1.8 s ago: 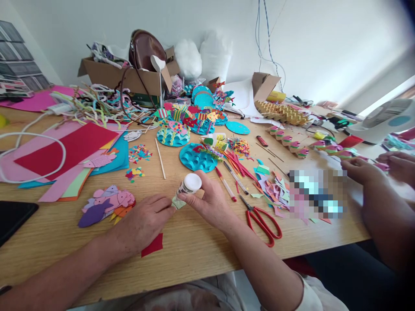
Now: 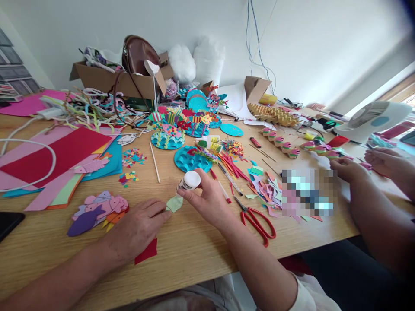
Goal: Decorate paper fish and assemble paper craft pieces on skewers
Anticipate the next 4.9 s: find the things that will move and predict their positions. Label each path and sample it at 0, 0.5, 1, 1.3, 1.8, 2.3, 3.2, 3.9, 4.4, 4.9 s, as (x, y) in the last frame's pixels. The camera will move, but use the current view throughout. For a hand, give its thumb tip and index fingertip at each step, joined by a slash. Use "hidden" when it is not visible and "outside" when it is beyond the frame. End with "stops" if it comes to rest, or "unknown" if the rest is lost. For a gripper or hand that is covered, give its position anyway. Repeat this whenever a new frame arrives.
white glue stick: (189, 182) (184, 186) (183, 185) (192, 181) (190, 185) (189, 186) (186, 187) (182, 189) (186, 189) (193, 182)
right hand: (177, 190)/(187, 188) (171, 193)/(182, 189) (173, 193)/(183, 189) (181, 187)/(193, 187) (179, 194)/(190, 191) (177, 196)/(188, 193) (174, 195)/(184, 191) (171, 200)/(181, 194) (176, 199)/(186, 194) (182, 191)/(191, 188)

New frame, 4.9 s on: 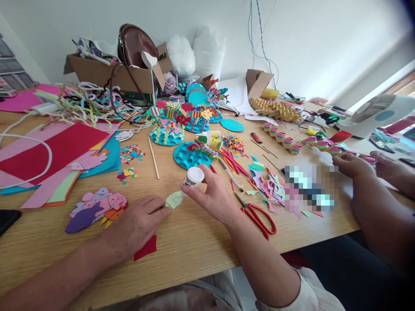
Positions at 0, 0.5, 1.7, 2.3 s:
white glue stick: (193, 178) (193, 176) (178, 184) (189, 179)
right hand: (181, 187)/(190, 184) (180, 185)/(190, 183) (167, 194)/(177, 187) (176, 189)/(185, 185)

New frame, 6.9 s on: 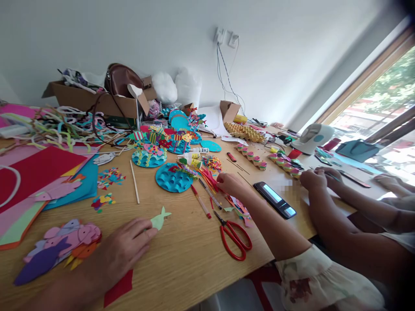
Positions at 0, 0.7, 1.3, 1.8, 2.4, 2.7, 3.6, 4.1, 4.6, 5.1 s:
orange paper strip: hidden hidden hidden hidden (211, 176) (213, 176) (181, 200) (210, 175) hidden hidden
left hand: (146, 239)/(158, 233) (144, 239)/(155, 232) (143, 238)/(154, 232) (143, 236)/(154, 232) (134, 222)/(145, 217) (134, 224)/(145, 218) (170, 214)/(170, 198) (155, 230)/(162, 230) (153, 230)/(161, 230) (152, 220)/(156, 218)
right hand: (219, 184)/(217, 184) (218, 180)/(214, 178) (214, 184)/(213, 184) (219, 180)/(217, 182) (221, 182)/(217, 183) (222, 183)/(219, 185) (192, 210)/(194, 214) (219, 183)/(217, 187) (219, 185)/(216, 186) (221, 187)/(221, 190)

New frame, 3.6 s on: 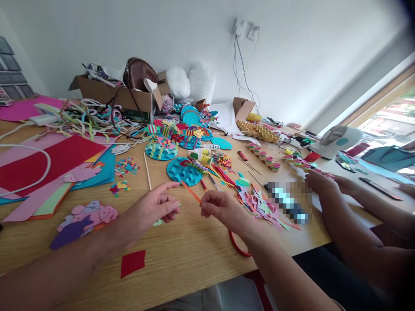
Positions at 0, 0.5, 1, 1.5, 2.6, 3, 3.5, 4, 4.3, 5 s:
yellow paper strip: hidden hidden hidden hidden (174, 202) (180, 211) (184, 215) (181, 214) (174, 221) (168, 221)
orange paper strip: (191, 192) (220, 172) hidden hidden hidden hidden hidden hidden hidden hidden
left hand: (182, 203)/(182, 189) (167, 217)/(173, 219) (165, 217)/(171, 218) (164, 208)/(168, 207) (184, 204)/(180, 207) (176, 197)/(170, 206) (175, 194)/(166, 202) (177, 199)/(169, 208) (169, 205)/(162, 210) (159, 207)/(157, 213)
right hand: (202, 202)/(204, 206) (229, 180)/(226, 184) (228, 182)/(225, 183) (231, 183)/(230, 187) (187, 215)/(187, 219) (183, 216)/(186, 219) (195, 219)/(186, 212) (186, 222)/(185, 221) (179, 229)/(177, 223) (177, 228)/(169, 231)

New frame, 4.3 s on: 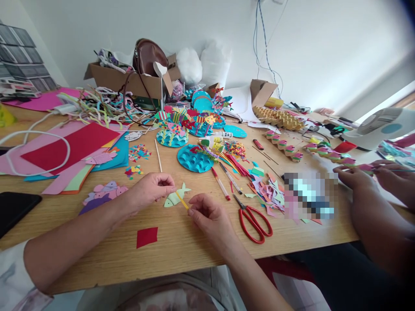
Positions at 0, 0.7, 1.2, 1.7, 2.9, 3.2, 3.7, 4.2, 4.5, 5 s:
left hand: (179, 189)/(173, 193) (170, 191)/(168, 196) (168, 192)/(165, 197) stops
right hand: (189, 211)/(187, 206) (187, 210)/(180, 213) (186, 210)/(179, 214) (187, 211)/(180, 214) (186, 210)/(180, 213) (186, 210)/(180, 213) (186, 210)/(180, 213) (186, 210)/(180, 213) (186, 210)/(179, 213) (186, 211)/(181, 216)

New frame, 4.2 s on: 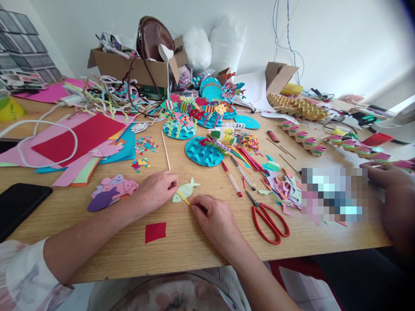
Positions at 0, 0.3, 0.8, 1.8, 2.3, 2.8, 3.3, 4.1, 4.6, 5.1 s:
yellow paper strip: (186, 201) (186, 201) (186, 202) (191, 210) (189, 211) (190, 212) stops
wooden skewer: (166, 151) (166, 151) (166, 151) (166, 151) (162, 145) (178, 188) (249, 149) (198, 162) (199, 163) (203, 169)
left hand: (173, 185)/(173, 192) (172, 186)/(173, 192) (173, 187)/(174, 191) (168, 188)/(176, 192) (166, 185)/(176, 188) (170, 163)/(171, 168) (171, 182)/(175, 184) (166, 189)/(181, 193) (171, 191)/(182, 195) (170, 192)/(180, 195)
right hand: (195, 206)/(188, 208) (195, 206)/(188, 208) (196, 207)/(190, 212) (176, 163)/(174, 165) (170, 157)/(171, 156) (185, 195)/(183, 205) (213, 159)/(206, 166) (184, 177)/(182, 183) (183, 179)/(181, 184) (186, 183)/(185, 189)

